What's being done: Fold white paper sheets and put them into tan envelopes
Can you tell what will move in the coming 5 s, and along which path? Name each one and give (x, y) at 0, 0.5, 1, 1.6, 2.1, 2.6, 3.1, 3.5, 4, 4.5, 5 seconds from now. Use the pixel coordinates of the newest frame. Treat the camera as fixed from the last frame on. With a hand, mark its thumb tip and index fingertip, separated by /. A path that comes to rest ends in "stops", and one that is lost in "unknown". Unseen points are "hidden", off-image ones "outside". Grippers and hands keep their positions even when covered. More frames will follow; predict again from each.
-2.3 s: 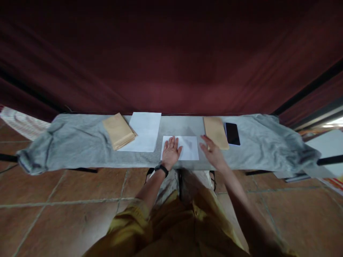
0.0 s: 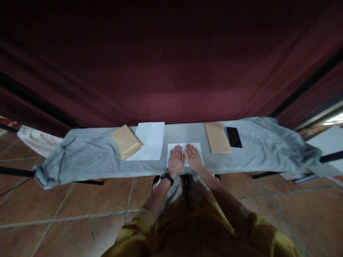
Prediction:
folded white paper sheet: (185, 154) (184, 155) (183, 154) (184, 142) (184, 145) (185, 143) (186, 149) stops
left hand: (183, 155)/(182, 147) (174, 158)/(170, 151) (175, 155)/(172, 155) (169, 148)/(169, 143) (175, 158)/(171, 157) (176, 154)/(174, 157) (173, 144)/(171, 140) (181, 153)/(180, 145) (186, 157)/(182, 148) (191, 153)/(188, 145) (185, 149)/(184, 142)
right hand: (186, 152)/(184, 146) (193, 155)/(195, 146) (193, 157)/(194, 149) (191, 147)/(188, 143) (191, 143)/(192, 140) (192, 138)/(193, 135) (197, 156)/(199, 158) (200, 158)/(201, 161) (203, 158)/(197, 159) (192, 155)/(189, 147) (187, 146)/(185, 141)

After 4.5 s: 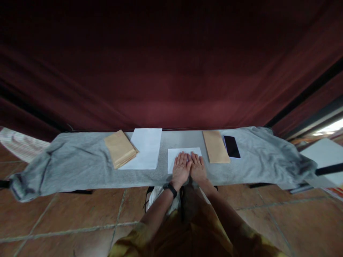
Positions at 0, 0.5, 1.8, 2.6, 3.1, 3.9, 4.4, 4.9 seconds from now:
left hand: (189, 163)/(186, 154) (183, 158)/(182, 150) (181, 160)/(181, 152) (192, 161)/(187, 153) (185, 161)/(179, 152) (183, 161)/(180, 152) (179, 163)/(174, 155) (194, 171)/(192, 162)
right hand: (190, 165)/(187, 156) (185, 155)/(183, 150) (185, 159)/(184, 152) (194, 163)/(193, 154) (192, 162)/(194, 154) (187, 158)/(189, 150) (194, 168)/(197, 158) (196, 170)/(198, 159)

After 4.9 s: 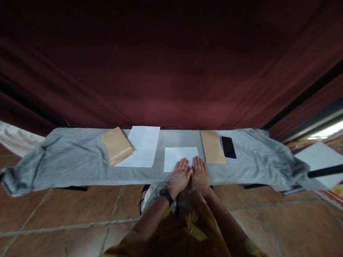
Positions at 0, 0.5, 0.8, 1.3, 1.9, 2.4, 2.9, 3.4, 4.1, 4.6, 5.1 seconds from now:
left hand: (190, 170)/(188, 161) (189, 157)/(186, 148) (188, 164)/(188, 155) (185, 182)/(186, 172) (185, 182)/(186, 171) (181, 173)/(182, 163) (190, 164)/(190, 155) (192, 156)/(194, 150) (196, 158)/(199, 152) (189, 166)/(191, 159) (185, 181)/(185, 170)
right hand: (192, 169)/(194, 159) (191, 168)/(194, 158) (191, 168)/(194, 158) (182, 165)/(180, 158) (180, 157)/(179, 150) (185, 174)/(182, 165) (185, 177)/(181, 170) (186, 179)/(182, 170) (186, 179)/(182, 170) (187, 178)/(184, 171) (182, 164)/(179, 159)

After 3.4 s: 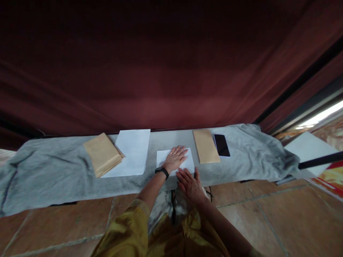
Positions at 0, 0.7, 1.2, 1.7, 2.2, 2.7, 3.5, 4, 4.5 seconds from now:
folded white paper sheet: (175, 161) (175, 161) (175, 161) (175, 161) (175, 161) (175, 161) (175, 162) (176, 161) (168, 148)
left hand: (185, 158)/(188, 151) (189, 160)/(192, 153) (183, 169)/(185, 161) (179, 186)/(179, 175) (176, 185)/(174, 171) (168, 167)/(163, 158) (164, 162)/(160, 155) (163, 163)/(162, 165) (160, 169)/(166, 161)
right hand: (180, 184)/(176, 175) (180, 184)/(176, 175) (182, 183)/(178, 175) (176, 169)/(172, 162) (179, 167)/(177, 158) (180, 177)/(178, 167) (180, 177)/(178, 166) (181, 176)/(178, 167) (189, 166)/(186, 158)

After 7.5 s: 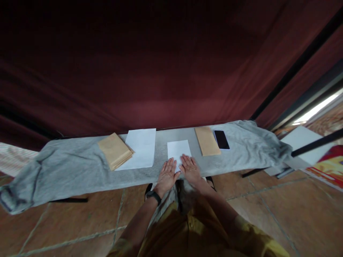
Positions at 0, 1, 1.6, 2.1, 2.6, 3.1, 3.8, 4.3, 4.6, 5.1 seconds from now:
right hand: (181, 167)/(180, 158) (188, 168)/(189, 158) (195, 170)/(189, 162) (191, 163)/(185, 160) (191, 164)/(185, 163) (196, 167)/(187, 161) (190, 159)/(190, 162) (188, 153)/(188, 152) (188, 153)/(187, 148) (180, 157)/(179, 150)

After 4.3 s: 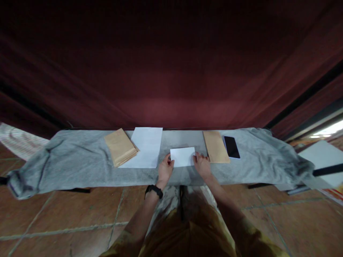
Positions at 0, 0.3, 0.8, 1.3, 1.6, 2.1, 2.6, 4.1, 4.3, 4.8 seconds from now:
left hand: (173, 162)/(171, 155) (173, 161)/(172, 154) (173, 161)/(174, 157) (173, 161)/(174, 157) (173, 161)/(174, 157) (188, 161)/(184, 153) (178, 163)/(178, 154) stops
right hand: (194, 157)/(194, 156) (194, 157)/(194, 152) (186, 161)/(185, 154) (184, 164)/(186, 155) (184, 164)/(186, 155) (187, 166)/(186, 156) (181, 161)/(180, 154) (193, 162)/(195, 153) (191, 160)/(194, 151) (185, 160)/(187, 152)

